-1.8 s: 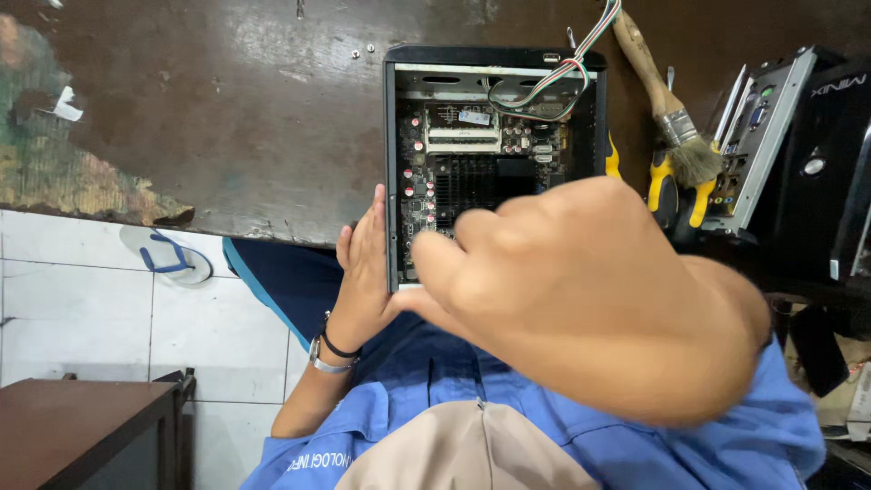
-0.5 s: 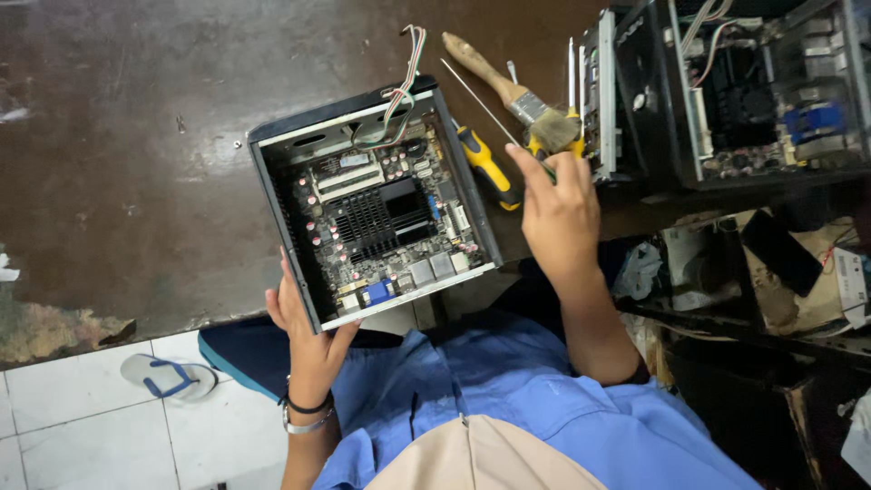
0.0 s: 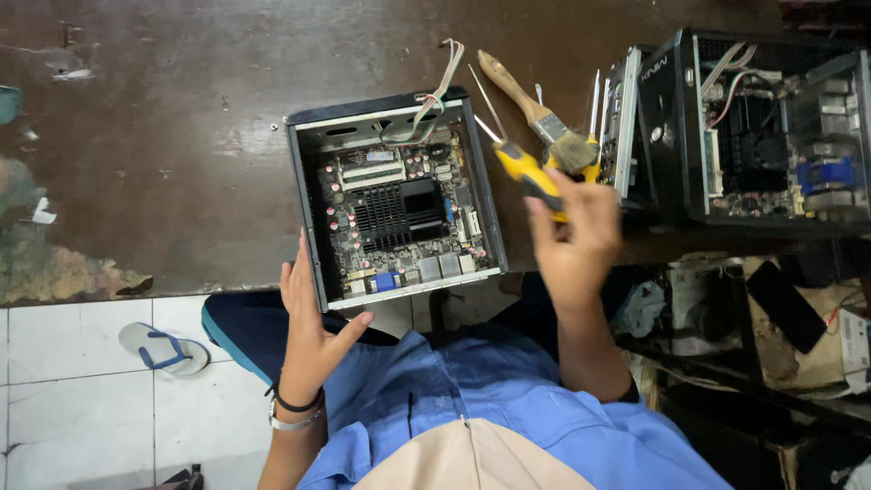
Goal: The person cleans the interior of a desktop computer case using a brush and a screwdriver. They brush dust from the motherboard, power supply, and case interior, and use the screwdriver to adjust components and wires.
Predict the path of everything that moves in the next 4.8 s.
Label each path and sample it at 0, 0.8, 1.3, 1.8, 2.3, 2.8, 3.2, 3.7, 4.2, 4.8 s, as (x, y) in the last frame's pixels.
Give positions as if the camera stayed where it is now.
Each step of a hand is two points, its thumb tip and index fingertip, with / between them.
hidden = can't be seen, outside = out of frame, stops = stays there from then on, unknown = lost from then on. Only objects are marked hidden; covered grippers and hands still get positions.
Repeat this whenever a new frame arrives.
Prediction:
yellow and black screwdriver: (514, 158) (490, 198) (353, 211) (329, 210) hidden hidden hidden hidden hidden hidden
left hand: (378, 315)/(304, 243) (359, 328)/(303, 242) (369, 325)/(307, 240) (371, 325)/(307, 240) (338, 295)/(274, 229) (384, 268)/(349, 224) (367, 222)/(337, 185) (347, 238)/(320, 197) (342, 247)/(318, 207) (350, 245)/(316, 206)
right hand: (530, 199)/(550, 171) (620, 172)/(575, 151) (433, 177)/(424, 166) (400, 199)/(399, 175) (339, 359)/(271, 281) (341, 259)/(310, 269) (288, 250)/(293, 263) (265, 237)/(266, 256) (270, 226)/(269, 227) (254, 377)/(279, 192)

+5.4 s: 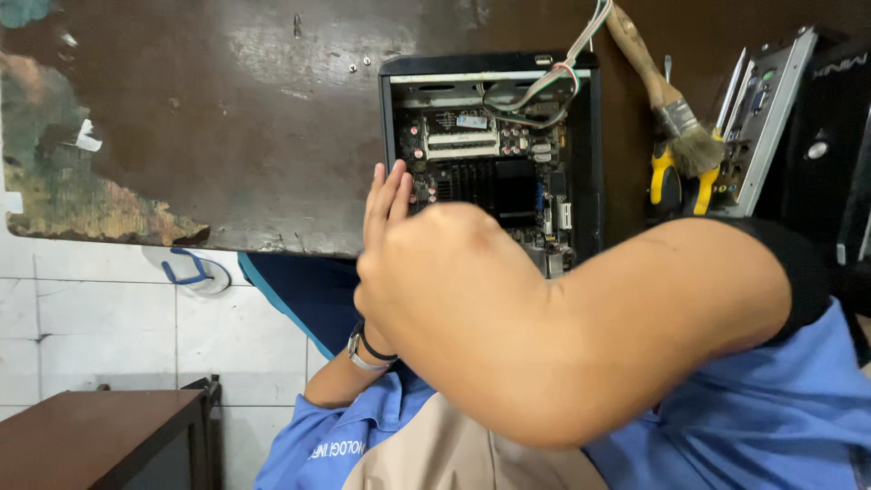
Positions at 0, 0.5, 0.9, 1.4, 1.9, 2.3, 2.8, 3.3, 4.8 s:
yellow and black screwdriver: hidden hidden hidden hidden hidden (444, 228) (596, 278) (588, 302) (479, 264)
left hand: (438, 233)/(408, 180) (433, 226)/(413, 183) (433, 224)/(436, 191) (430, 228)/(450, 214) (431, 228)/(449, 211) (478, 277)/(428, 197) (459, 336)/(426, 250) (531, 367)/(529, 349) (393, 296)/(379, 221)
right hand: (413, 279)/(397, 235) (427, 271)/(387, 199) (392, 256)/(386, 179) (419, 246)/(380, 174) (454, 267)/(483, 291) (482, 243)/(537, 265) (624, 310)/(620, 259) (628, 334)/(598, 278) (591, 237)/(535, 270)

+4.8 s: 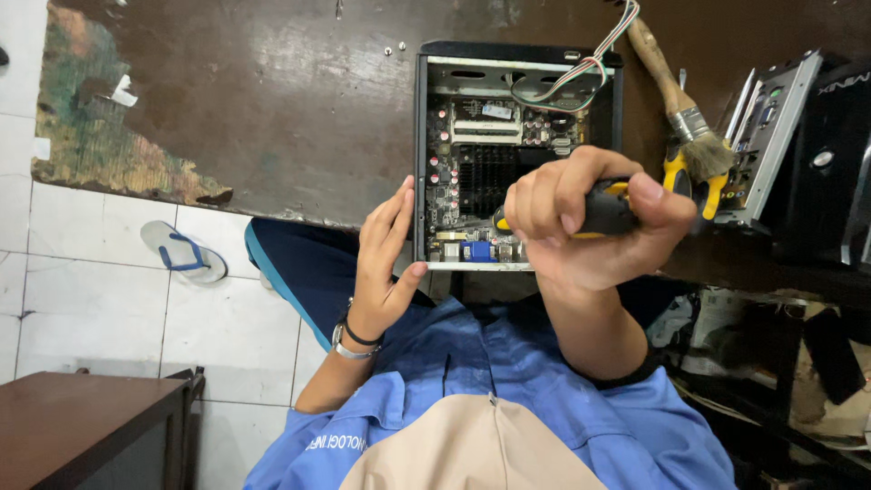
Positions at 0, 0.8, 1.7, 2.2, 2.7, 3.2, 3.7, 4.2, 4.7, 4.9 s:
yellow and black screwdriver: (524, 218) (512, 191) (581, 233) (747, 259) (770, 285) (597, 230) (514, 228) (472, 268) (526, 252) (527, 224)
left hand: (420, 265)/(411, 194) (421, 264)/(412, 194) (467, 297)/(405, 191) (424, 242)/(418, 199) (418, 234)/(415, 192) (434, 259)/(419, 193) (432, 261)/(415, 196) (429, 267)/(427, 239) (435, 270)/(414, 194) (432, 271)/(413, 197)
right hand: (639, 189)/(577, 226) (522, 180)/(501, 231) (617, 234)/(554, 268) outside/(865, 301) outside (701, 208)/(599, 222) (527, 231)/(479, 265) (491, 304)/(487, 302) (512, 305)/(504, 241) (498, 235)/(554, 160)

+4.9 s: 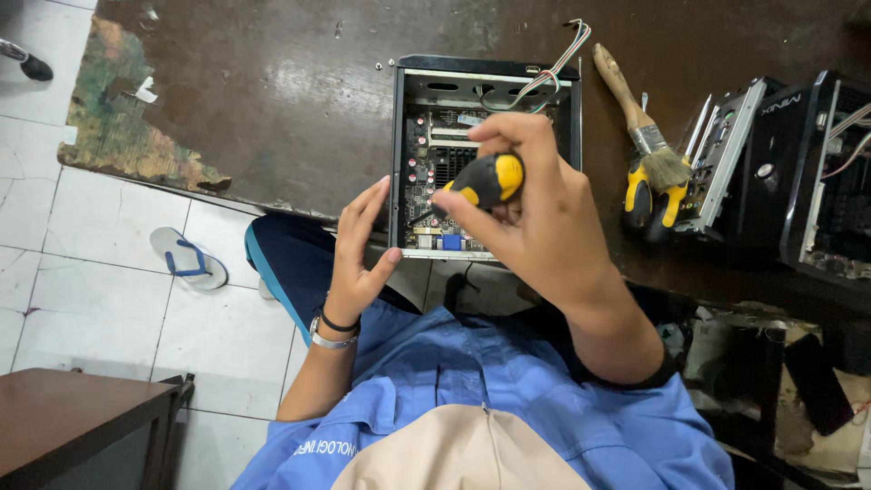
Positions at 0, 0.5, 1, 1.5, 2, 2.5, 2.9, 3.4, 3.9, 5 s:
yellow and black screwdriver: (463, 191) (435, 207) hidden hidden hidden (573, 230) (639, 231) (629, 237) (536, 278) (496, 284)
small silver screw: (378, 65) (378, 65) (378, 65) (378, 65) (378, 65) (378, 65) (378, 65) (364, 59) (390, 192) (416, 248)
left hand: (398, 250)/(386, 187) (455, 263)/(390, 164) (455, 262)/(388, 164) (449, 258)/(383, 163) (431, 248)/(389, 175) (399, 268)/(383, 190) (356, 109)/(359, 71) (365, 66)/(364, 63) (376, 203)/(388, 189) (412, 259)/(428, 222)
right hand: (439, 200)/(483, 135) (457, 191)/(461, 181) (446, 176)/(464, 170) (446, 206)/(443, 208) (419, 243)/(425, 263) (599, 252)/(600, 219) (657, 271)/(664, 243) (665, 268)/(653, 250) (548, 309)/(573, 281) (537, 301)/(514, 284)

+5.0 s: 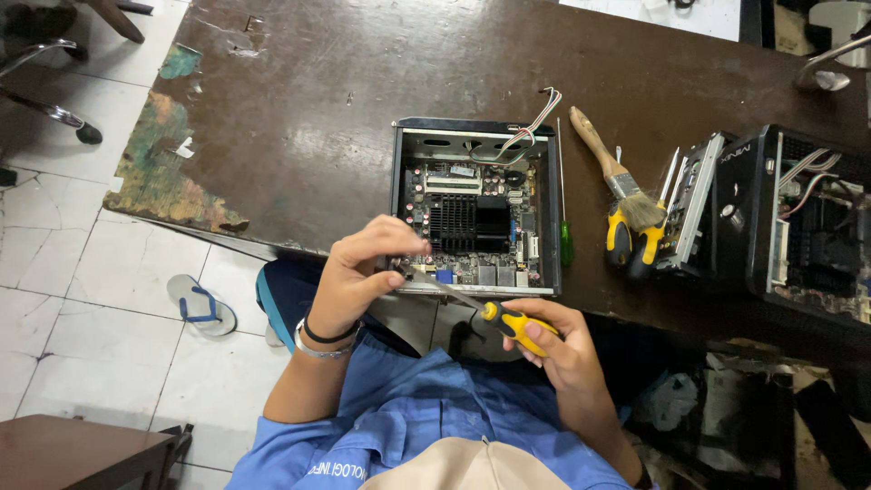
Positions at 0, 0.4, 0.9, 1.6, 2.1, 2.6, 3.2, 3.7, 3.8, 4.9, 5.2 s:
yellow and black screwdriver: (490, 312) (515, 223) (491, 156) (471, 134) (458, 130) (434, 107) (414, 105) (410, 92) (417, 99) (422, 101) (416, 105)
small silver screw: (412, 271) (423, 168) (409, 153) (407, 156) (409, 156) hidden hidden hidden hidden hidden hidden
left hand: (408, 279)/(424, 249) (411, 237)/(413, 211) (488, 286)/(448, 232) stops
right hand: (528, 327)/(507, 312) (547, 243)/(541, 219) (518, 162)/(511, 143) (487, 131)/(490, 118) (466, 127)/(472, 113) (474, 102)/(442, 83) (382, 76)/(423, 54) (418, 122)/(362, 26) (416, 96)/(431, 60) (451, 117)/(387, 50) (391, 124)/(415, 70)

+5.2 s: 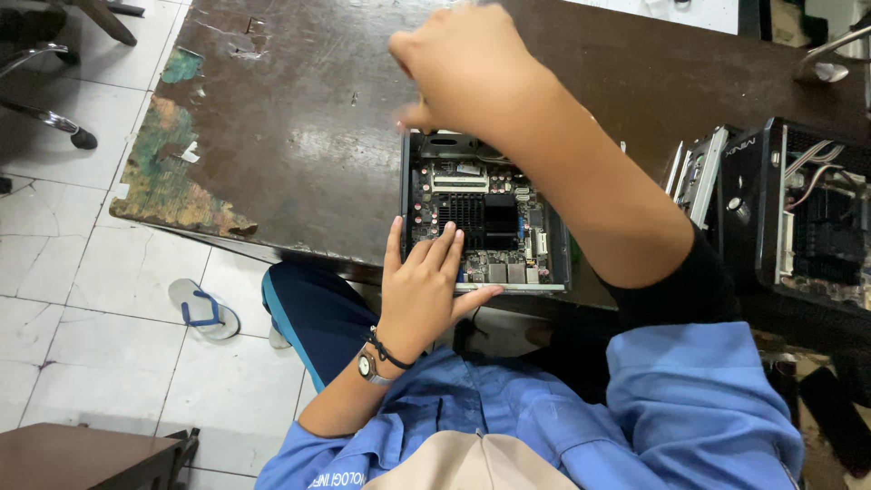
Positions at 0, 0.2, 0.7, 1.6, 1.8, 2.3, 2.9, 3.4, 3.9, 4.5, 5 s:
yellow and black screwdriver: (423, 109) (425, 114) (414, 115) (502, 93) (526, 103) (611, 137) (583, 110) (590, 104) (582, 116) (579, 110) (576, 112)
bundle of white and coloured wires: (519, 142) (519, 142) (519, 142) (519, 142) (519, 142) (519, 142) (519, 110) (515, 101) (534, 91) (557, 80) (554, 100)
left hand: (503, 289)/(459, 233) (504, 289)/(460, 232) (482, 226)/(428, 183) (480, 228)/(439, 177) (478, 229)/(439, 188) (477, 219)/(455, 173) (514, 196)/(509, 157) (513, 188)/(504, 157) (531, 168)/(519, 157) (594, 122)/(584, 117) (594, 129)/(563, 109)
right hand: (398, 128)/(421, 74) (434, 116)/(425, 90) (430, 106)/(392, 82) (504, 52)/(512, 12) (540, 63)/(549, 26) (637, 104)/(654, 74) (580, 87)/(578, 73) (592, 80)/(598, 63) (561, 90)/(630, 82) (574, 87)/(590, 84) (548, 67)/(625, 82)

